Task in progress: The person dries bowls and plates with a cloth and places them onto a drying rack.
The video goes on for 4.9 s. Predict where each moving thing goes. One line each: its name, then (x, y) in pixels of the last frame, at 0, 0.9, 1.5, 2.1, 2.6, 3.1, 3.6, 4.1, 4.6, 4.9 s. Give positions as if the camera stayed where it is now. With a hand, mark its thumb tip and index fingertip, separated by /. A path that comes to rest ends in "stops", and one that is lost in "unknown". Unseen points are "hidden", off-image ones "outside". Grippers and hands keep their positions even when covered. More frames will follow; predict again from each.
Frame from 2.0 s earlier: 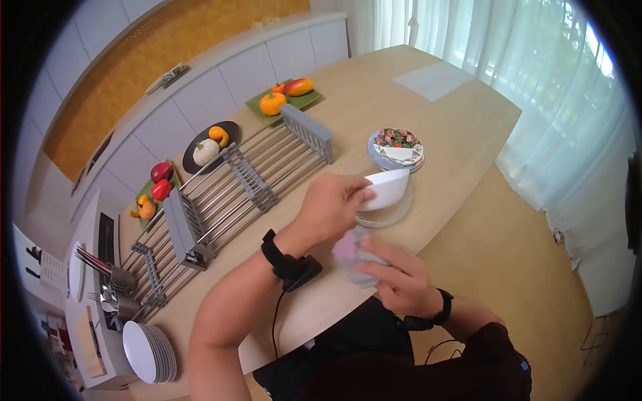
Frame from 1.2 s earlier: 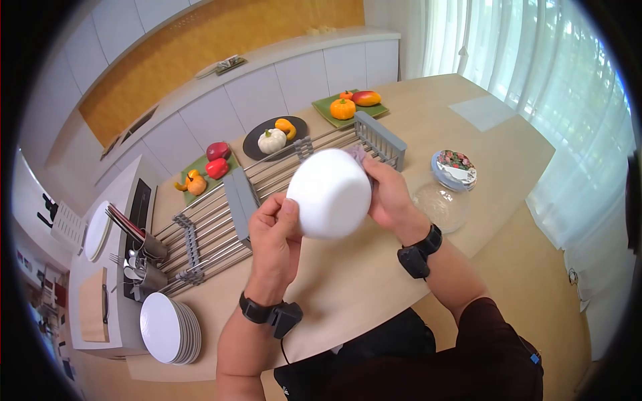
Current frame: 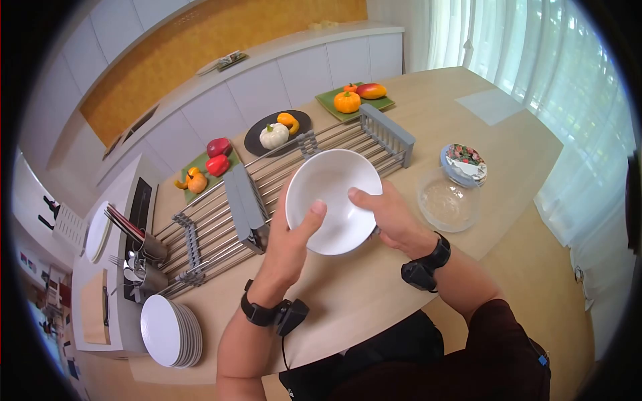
grey and purple cloth: hidden (330, 232) (362, 176) (358, 178) (356, 179) (356, 180) (482, 159) (449, 184) (410, 225) (457, 181)
white bowl: (334, 202) (323, 198) (295, 174) (304, 187) (303, 188) (301, 189) (298, 194) stops
clear glass bowl: (448, 203) (448, 203) (448, 203) (448, 203) (448, 203) (448, 203) (448, 203) (442, 200) (415, 188) (393, 207)
left hand: (320, 201)/(307, 174) (298, 201)/(295, 183) (270, 186)/(285, 154) (281, 198)/(299, 171) (305, 202)/(298, 169) (310, 208)/(297, 166) (413, 217)/(402, 197) (434, 212)/(429, 199) (398, 217)/(386, 184) (370, 235)/(358, 199)
right hand: (348, 190)/(341, 185) (347, 241)/(336, 236) (370, 188)/(368, 178) (370, 190)/(366, 179) (369, 192)/(364, 180) (368, 192)/(365, 179) (482, 174)/(489, 159) (456, 196)/(456, 183) (427, 229)/(416, 218) (454, 187)/(452, 172)

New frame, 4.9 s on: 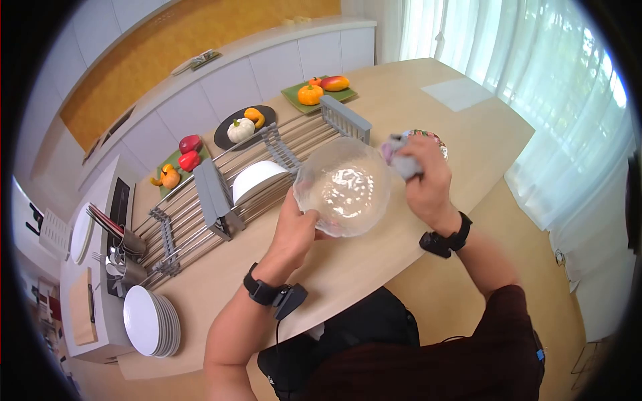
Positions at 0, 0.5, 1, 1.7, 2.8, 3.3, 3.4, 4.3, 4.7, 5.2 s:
grey and purple cloth: (400, 158) (321, 177) (355, 201) (330, 220) (357, 132) (342, 146) (342, 148) (337, 154) (337, 153) (355, 131)
clear glass bowl: (343, 187) (329, 205) (288, 165) (302, 206) (227, 110) (236, 136) (237, 139) (239, 142) (240, 147) (242, 147)
left hand: (321, 214)/(311, 182) (325, 205)/(317, 196) (252, 182)/(239, 162) (281, 222)/(286, 204) (197, 81)/(198, 102) (221, 108)/(218, 124) (224, 111)/(220, 128) (224, 112)/(225, 130) (219, 116)/(226, 129) (278, 73)/(276, 72)
right hand: (399, 164)/(394, 150) (326, 154)/(304, 153) (339, 202)/(330, 197) (326, 212)/(321, 190) (361, 120)/(356, 119) (344, 136)/(340, 136) (343, 139)/(339, 139) (337, 146)/(333, 144) (337, 145)/(334, 144) (358, 123)/(356, 126)

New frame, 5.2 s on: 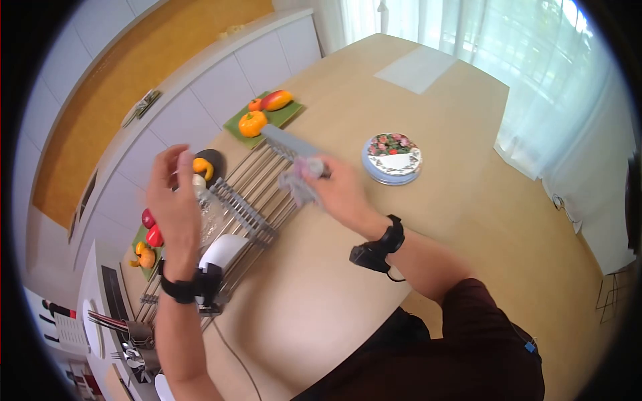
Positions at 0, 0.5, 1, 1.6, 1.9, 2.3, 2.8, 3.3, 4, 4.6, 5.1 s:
grey and purple cloth: (303, 179) (459, 154) (450, 156) (315, 211) (256, 181) (276, 226) (282, 257) (272, 257) (261, 257) (296, 243) (297, 234)
white scalloped plate with rose pattern: (394, 154) (398, 154) (398, 158) (330, 173) (279, 233) (259, 206) (259, 208) (264, 234) (226, 234) (256, 265) (247, 233)
left hand: (185, 155)/(185, 149) (413, 177)/(404, 148) (413, 180)/(409, 169) (300, 207)/(306, 193) (246, 247)/(258, 237) (247, 248)/(248, 233) (260, 262)/(258, 234) (229, 251)/(240, 230) (225, 259)/(207, 236) (226, 279)/(224, 258) (217, 245)/(221, 232)
right hand: (303, 170)/(304, 170) (463, 143)/(462, 132) (454, 145)/(451, 135) (318, 222)/(304, 188) (261, 195)/(271, 196) (273, 195)/(251, 203) (284, 219)/(242, 216) (267, 241)/(255, 226) (276, 247)/(252, 242) (265, 235)/(255, 230) (267, 214)/(262, 206)

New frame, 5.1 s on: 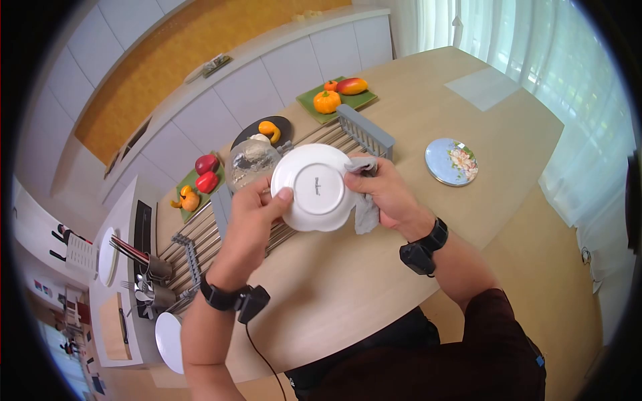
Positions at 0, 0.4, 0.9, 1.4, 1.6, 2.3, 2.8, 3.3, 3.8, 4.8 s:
grey and purple cloth: (365, 196) (402, 145) (385, 146) (383, 148) (383, 148) (401, 136) (500, 170) (482, 168) (455, 166) (373, 154)
white scalloped plate with rose pattern: (316, 187) (303, 117) (317, 129) stops
light blue floral plate: (451, 161) (451, 161) (451, 161) (451, 161) (451, 161) (451, 161) (451, 161) (452, 164) (449, 163) (327, 145)
left hand: (290, 187)/(293, 179) (293, 109)/(290, 99) (310, 119)/(312, 110) (310, 123)/(312, 114) (309, 122)/(310, 114) (320, 95)/(318, 87) (453, 182)/(450, 158) (451, 188)/(452, 173) (446, 192)/(450, 183) (315, 180)/(329, 174)
right hand: (344, 171)/(339, 164) (402, 126)/(402, 125) (387, 150)/(387, 133) (387, 150)/(385, 133) (387, 152)/(384, 134) (407, 142)/(404, 123) (503, 157)/(503, 148) (483, 156)/(479, 145) (463, 172)/(449, 157) (369, 165)/(369, 144)

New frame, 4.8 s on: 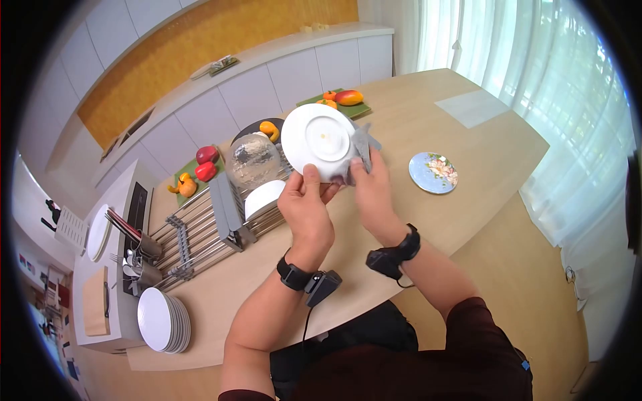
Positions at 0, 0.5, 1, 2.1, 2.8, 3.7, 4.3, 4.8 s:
grey and purple cloth: (359, 150) (330, 148) (363, 160) (376, 158) (376, 159) (377, 159) (457, 145) (421, 165)
light blue floral plate: (321, 141) (335, 182) (261, 128) (321, 142) (318, 145) stops
left hand: (308, 163)/(320, 161) (320, 182)/(324, 186) (239, 122)/(241, 127) (316, 126)/(312, 124) (307, 137)/(306, 120) (305, 140)/(298, 123) (405, 174)/(403, 163) (422, 191)/(425, 175)
right hand: (355, 158)/(357, 143) (343, 153)/(334, 135) (364, 149)/(359, 146) (378, 153)/(377, 144) (377, 155)/(376, 145) (378, 153)/(378, 145) (459, 137)/(462, 131) (431, 166)/(428, 153)

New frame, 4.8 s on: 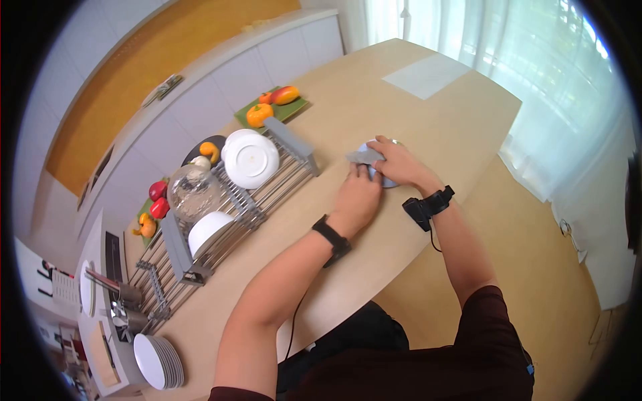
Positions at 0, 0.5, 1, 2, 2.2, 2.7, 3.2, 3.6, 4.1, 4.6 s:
grey and purple cloth: (366, 157) (362, 167) (331, 185) (271, 221) (272, 199) (303, 218) (335, 160) (330, 160) stops
light blue floral plate: (382, 163) (374, 165) (368, 199) (276, 197) (303, 227) (255, 160) (234, 146) (247, 158) (254, 164) (254, 166)
left hand: (372, 188)/(373, 169) (371, 195)/(370, 181) (363, 221)/(360, 215) (252, 211)/(260, 204) (276, 225)/(277, 224) (218, 182)/(225, 180) (217, 132)/(217, 133) (235, 137)/(233, 141) (240, 145)/(239, 146) (240, 159)/(232, 145)
right hand: (378, 157)/(373, 142) (379, 172)/(363, 163) (351, 198)/(335, 192) (290, 220)/(285, 201) (285, 197)/(276, 186) (296, 166)/(271, 170) (339, 137)/(324, 139) (333, 136)/(319, 141) (330, 136)/(317, 143) (329, 141)/(315, 143)

